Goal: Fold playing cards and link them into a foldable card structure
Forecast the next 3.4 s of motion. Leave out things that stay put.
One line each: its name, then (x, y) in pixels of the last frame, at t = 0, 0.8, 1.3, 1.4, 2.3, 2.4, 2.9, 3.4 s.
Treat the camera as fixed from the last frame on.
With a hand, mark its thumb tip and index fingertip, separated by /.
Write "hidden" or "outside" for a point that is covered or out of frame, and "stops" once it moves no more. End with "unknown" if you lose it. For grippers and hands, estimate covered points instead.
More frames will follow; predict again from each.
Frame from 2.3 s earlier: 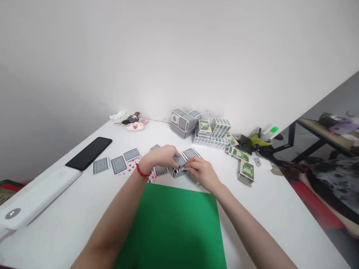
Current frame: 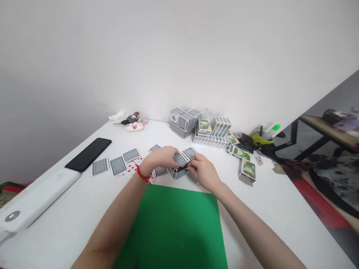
grey patterned folded playing-card structure: (184, 162) (185, 163) (183, 164) (183, 164) (185, 163) (185, 163) (187, 164) (193, 165)
left hand: (179, 167)/(179, 159) (180, 168)/(178, 156) (180, 169)/(179, 158) (181, 169)/(179, 158) (177, 180)/(180, 159) (177, 180)/(180, 159) (185, 170)/(182, 162) (190, 172)/(183, 162)
right hand: (188, 167)/(188, 169) (188, 176)/(187, 170) (188, 173)/(188, 172) (189, 172)/(189, 173) (189, 170)/(190, 173) (189, 170)/(189, 173) (192, 173)/(187, 170) (199, 178)/(197, 169)

